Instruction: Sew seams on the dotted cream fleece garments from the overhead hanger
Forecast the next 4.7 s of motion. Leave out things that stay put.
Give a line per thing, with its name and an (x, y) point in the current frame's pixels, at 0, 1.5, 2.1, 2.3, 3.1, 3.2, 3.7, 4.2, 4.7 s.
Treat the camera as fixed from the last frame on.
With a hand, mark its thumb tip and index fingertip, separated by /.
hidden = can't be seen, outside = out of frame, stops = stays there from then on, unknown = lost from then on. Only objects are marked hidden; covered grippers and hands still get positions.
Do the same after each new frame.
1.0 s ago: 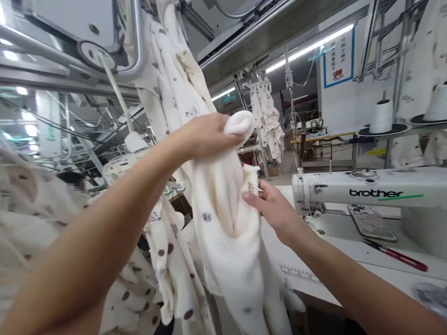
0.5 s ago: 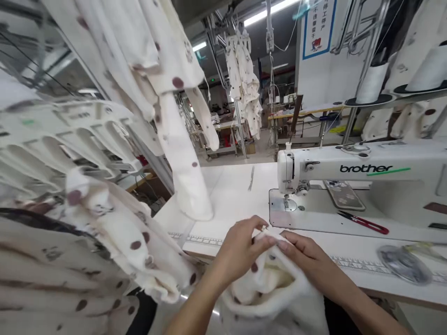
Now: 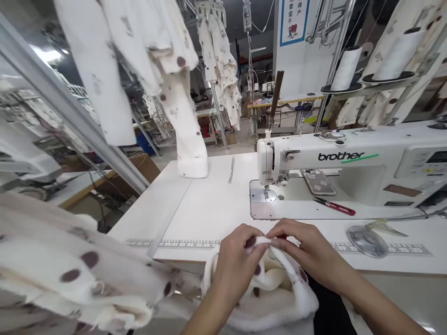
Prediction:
dotted cream fleece garment: (271, 293) (264, 261) (280, 266) (250, 268) (219, 227) (219, 223) (219, 220) stops
left hand: (263, 244)/(268, 243) (268, 207)/(267, 210) (265, 271)/(264, 258) unknown
right hand: (274, 241)/(268, 244) (273, 207)/(275, 217) (308, 202)/(305, 210) (308, 208)/(311, 220) (267, 196)/(270, 199) (270, 197)/(270, 199) (270, 192)/(272, 195) (271, 192)/(272, 196) (272, 200)/(271, 203)

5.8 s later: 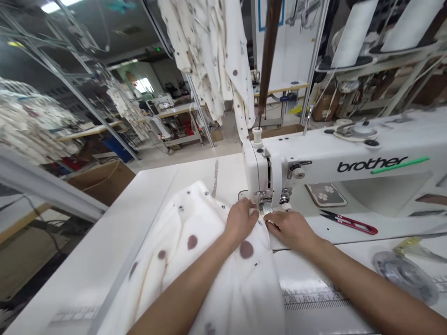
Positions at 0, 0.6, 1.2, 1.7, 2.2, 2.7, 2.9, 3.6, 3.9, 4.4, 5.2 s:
dotted cream fleece garment: (203, 253) (197, 254) (196, 259) (196, 259) (196, 259) (196, 259) (196, 259) (196, 259) (196, 259) (200, 257) (203, 237)
red thread snips: (351, 223) (351, 223) (351, 223) (351, 223) (351, 223) (343, 217) (331, 228) (330, 284) (324, 245) (334, 242) (334, 242)
left hand: (254, 212)/(258, 213) (268, 193)/(263, 207) (248, 256)/(240, 268) (250, 244)/(243, 255) (262, 236)/(263, 240) (307, 239)/(308, 248) (318, 247)/(319, 257) (319, 250)/(319, 261) (302, 252)/(304, 263) (251, 216)/(254, 223) (251, 210)/(256, 215)
right hand: (271, 223)/(267, 226) (272, 231)/(266, 233) (274, 229)/(267, 234) (263, 205)/(269, 213) (272, 214)/(277, 224) (341, 225)/(342, 224) (335, 231)/(340, 238) (343, 258)/(324, 285) (322, 243)/(322, 254) (260, 226)/(259, 230) (257, 224)/(255, 229)

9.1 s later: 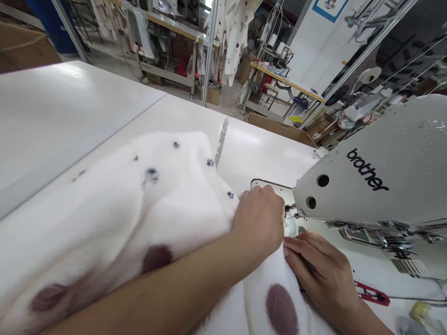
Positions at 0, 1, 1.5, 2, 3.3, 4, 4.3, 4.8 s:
dotted cream fleece garment: (173, 228) (174, 225) (174, 226) (176, 230) (181, 323) (181, 323) (181, 323) (175, 235)
red thread snips: (363, 291) (363, 291) (363, 291) (363, 291) outside outside (348, 284) (354, 263)
left hand: (273, 217)/(279, 225) (271, 215)/(279, 226) (272, 214)/(280, 225) (278, 210)/(283, 216) outside outside outside (281, 208)/(282, 215)
right hand: (290, 247)/(281, 250) (290, 248)/(282, 250) (289, 248)/(282, 251) (295, 255)/(286, 254) outside outside (394, 312)/(360, 275) (303, 254)/(290, 247)

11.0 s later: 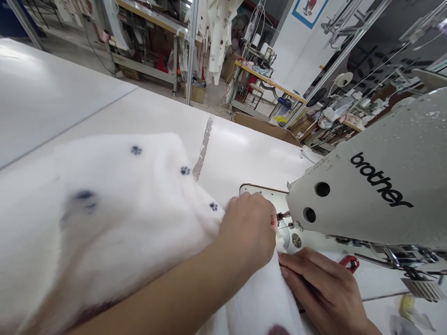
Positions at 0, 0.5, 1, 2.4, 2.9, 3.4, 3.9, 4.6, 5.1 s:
dotted cream fleece garment: (131, 251) (130, 251) (129, 248) (228, 309) (230, 306) (226, 308) (227, 305) (226, 305) (233, 311)
left hand: (265, 229)/(273, 240) (264, 228)/(273, 239) (265, 225)/(273, 238) (293, 231)/(283, 232) (293, 234)/(280, 233) (284, 232)/(272, 230) (285, 234)/(277, 235) (279, 230)/(275, 232) (288, 230)/(279, 235)
right hand: (291, 267)/(275, 263) (292, 268)/(277, 264) (290, 265)/(277, 263) (298, 227)/(294, 237) (290, 227)/(294, 237) (291, 223)/(291, 237) (287, 227)/(283, 237) (290, 226)/(282, 237) (289, 229)/(291, 242)

